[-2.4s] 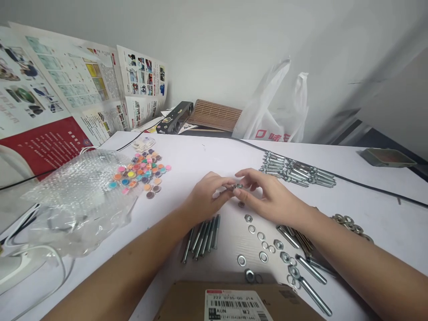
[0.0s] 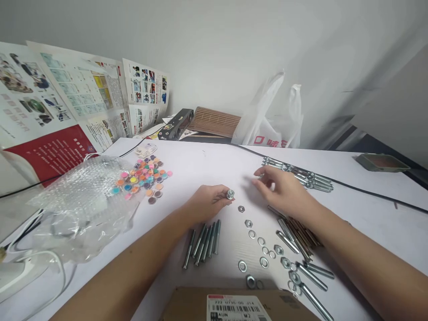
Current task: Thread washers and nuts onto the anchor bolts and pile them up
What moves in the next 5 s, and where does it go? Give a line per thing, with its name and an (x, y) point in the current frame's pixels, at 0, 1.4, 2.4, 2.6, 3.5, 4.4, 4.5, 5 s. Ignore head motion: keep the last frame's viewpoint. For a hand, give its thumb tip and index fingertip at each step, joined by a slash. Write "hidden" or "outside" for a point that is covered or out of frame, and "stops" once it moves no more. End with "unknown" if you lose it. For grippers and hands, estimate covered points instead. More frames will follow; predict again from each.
silver hex nut: hidden hidden hidden hidden (235, 187) (232, 196) stops
small silver spring washer: (265, 251) (265, 251) (253, 235) (236, 195) (231, 196) hidden hidden hidden
right hand: (250, 184)/(253, 179) (250, 188)/(247, 200) (260, 236)/(271, 244) (236, 199)/(239, 205) (240, 190)/(230, 181) (244, 195)/(252, 202) (240, 200)/(235, 194) (280, 183)/(280, 213)

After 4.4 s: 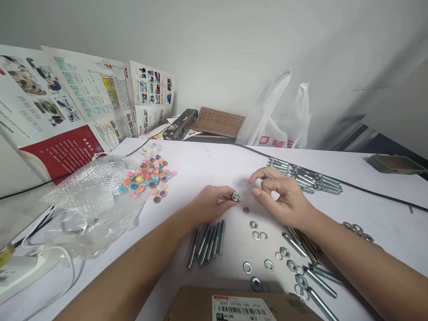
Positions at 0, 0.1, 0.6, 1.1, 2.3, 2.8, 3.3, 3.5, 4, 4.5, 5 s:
silver anchor bolt: (222, 237) (222, 237) (222, 237) (222, 237) (222, 237) (222, 237) (222, 235) (228, 232) (224, 193) (227, 196) (227, 197)
left hand: (236, 202)/(239, 202) (235, 202)/(237, 202) (234, 203)/(236, 203) (234, 202)/(238, 202) (232, 199)/(225, 205) (221, 183)/(210, 197) (218, 186)/(205, 194) (218, 187)/(207, 196) (236, 195)/(239, 192) (237, 204)/(237, 200) (235, 203)/(237, 200)
right hand: (249, 196)/(257, 203) (245, 201)/(240, 194) (286, 184)/(286, 215) (241, 201)/(233, 194) unknown

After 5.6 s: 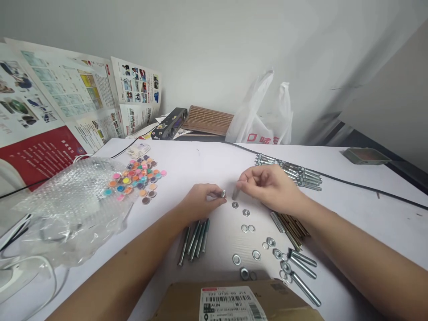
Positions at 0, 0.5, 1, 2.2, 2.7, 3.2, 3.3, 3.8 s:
silver bolt sleeve: (237, 190) (230, 189) (221, 192) stops
flat silver washer: (236, 259) (236, 259) (236, 259) (236, 259) (236, 259) (239, 256) (239, 257) (224, 188)
right hand: (240, 189)/(244, 192) (231, 189)/(230, 187) (230, 198)/(229, 196) (228, 191)/(224, 178) (239, 266)/(237, 258) (243, 268)/(250, 260) (242, 264)/(250, 258) (221, 187)/(231, 197)

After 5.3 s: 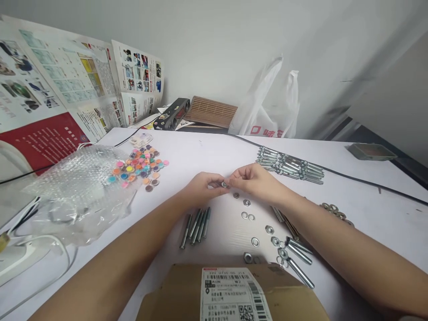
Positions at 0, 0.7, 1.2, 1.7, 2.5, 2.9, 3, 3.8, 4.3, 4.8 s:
silver hex nut: (247, 202) (247, 202) (232, 182) (226, 182) stops
right hand: (228, 183)/(231, 189) (247, 207)/(249, 200) (235, 189)/(236, 190) (226, 188)/(224, 183) (229, 190)/(221, 185) (225, 192)/(229, 182) (226, 197)/(226, 180) (234, 181)/(231, 190) (242, 178)/(249, 203) (229, 191)/(223, 191)

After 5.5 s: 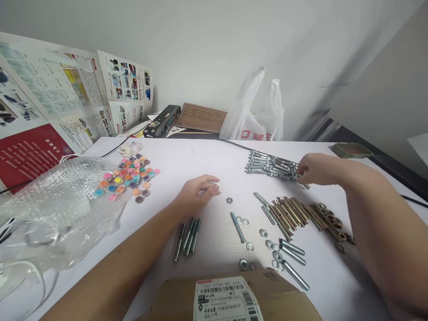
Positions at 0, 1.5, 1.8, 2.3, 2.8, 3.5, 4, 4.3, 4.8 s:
silver anchor bolt: (237, 227) (213, 192) stops
silver bolt sleeve: (268, 215) (268, 215) (268, 215) (268, 217) (227, 188) (213, 193) stops
small silver washer: (245, 222) (245, 222) (245, 222) (245, 222) (245, 222) (245, 224) (230, 191) (216, 190) (218, 192)
left hand: (217, 187)/(218, 183) (226, 198)/(223, 202) (218, 191)/(218, 192) (218, 197)/(218, 196) (219, 199)/(220, 198) (218, 203)/(220, 195) (221, 199)/(220, 196) stops
right hand: (304, 176)/(307, 178) (225, 201)/(232, 208) (263, 210)/(279, 210) (266, 211)/(278, 210) (231, 195)/(225, 196) (248, 223)/(258, 221) (231, 202)/(235, 205) (218, 194)/(229, 202) (240, 206)/(249, 209)

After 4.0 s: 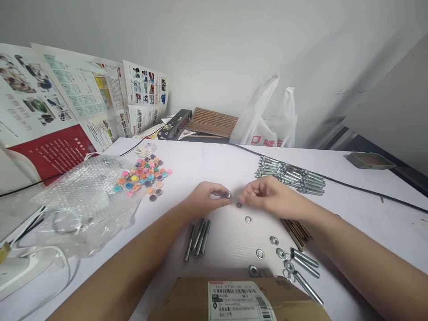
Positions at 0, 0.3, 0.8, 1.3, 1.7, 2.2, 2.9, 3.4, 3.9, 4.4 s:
small silver washer: (242, 194) (229, 192) (229, 195) (227, 193) (227, 193) (229, 194) (229, 195) (226, 192) stops
small silver spring washer: hidden hidden hidden hidden (285, 252) (252, 206) (230, 195) (227, 192) stops
silver hex nut: (274, 241) (274, 241) (274, 241) (274, 241) (274, 241) (274, 241) (274, 241) (274, 241) (274, 241) (246, 209)
right hand: (243, 205)/(247, 209) (231, 196)/(241, 205) (252, 209)/(261, 213) (301, 246)/(303, 254) (298, 250)/(302, 254) (255, 212)/(272, 216) (233, 195)/(238, 199) (241, 211)/(247, 207) unknown

